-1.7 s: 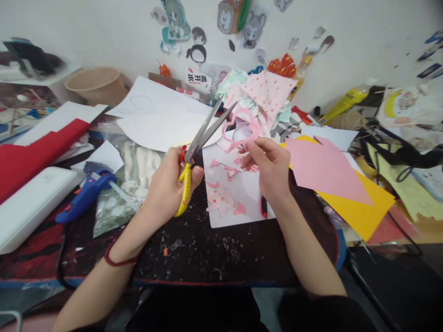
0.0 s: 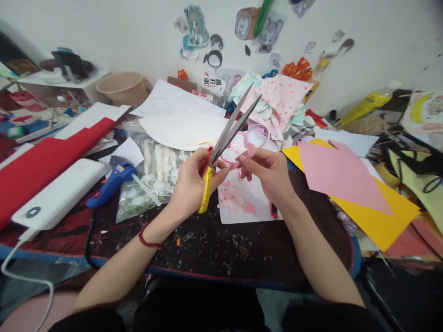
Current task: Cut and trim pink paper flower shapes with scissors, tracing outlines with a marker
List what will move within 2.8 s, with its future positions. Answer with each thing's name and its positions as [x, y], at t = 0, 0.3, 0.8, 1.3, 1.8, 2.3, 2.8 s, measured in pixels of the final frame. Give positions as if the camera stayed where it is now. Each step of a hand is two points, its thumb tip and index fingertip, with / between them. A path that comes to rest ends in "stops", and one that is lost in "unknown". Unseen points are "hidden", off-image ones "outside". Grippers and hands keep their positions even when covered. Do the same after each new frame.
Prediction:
yellow and red handled scissors: [213, 160] [202, 154] [217, 158] [221, 159] [217, 157] [206, 152] [210, 155]
pink paper flower outline cutout: [237, 152] [237, 164] [234, 171] [238, 169] [238, 168] [228, 172] [229, 173]
left hand: [233, 170]/[218, 169] [222, 163]/[207, 162] [227, 169]/[216, 167] [235, 174]/[223, 168] [234, 173]/[219, 167] [227, 164]/[209, 161] [228, 167]/[213, 164]
right hand: [241, 159]/[239, 162] [234, 172]/[234, 172] [232, 168]/[231, 170] [241, 158]/[240, 162] [244, 156]/[242, 161] [237, 169]/[236, 171] [238, 171]/[237, 174]

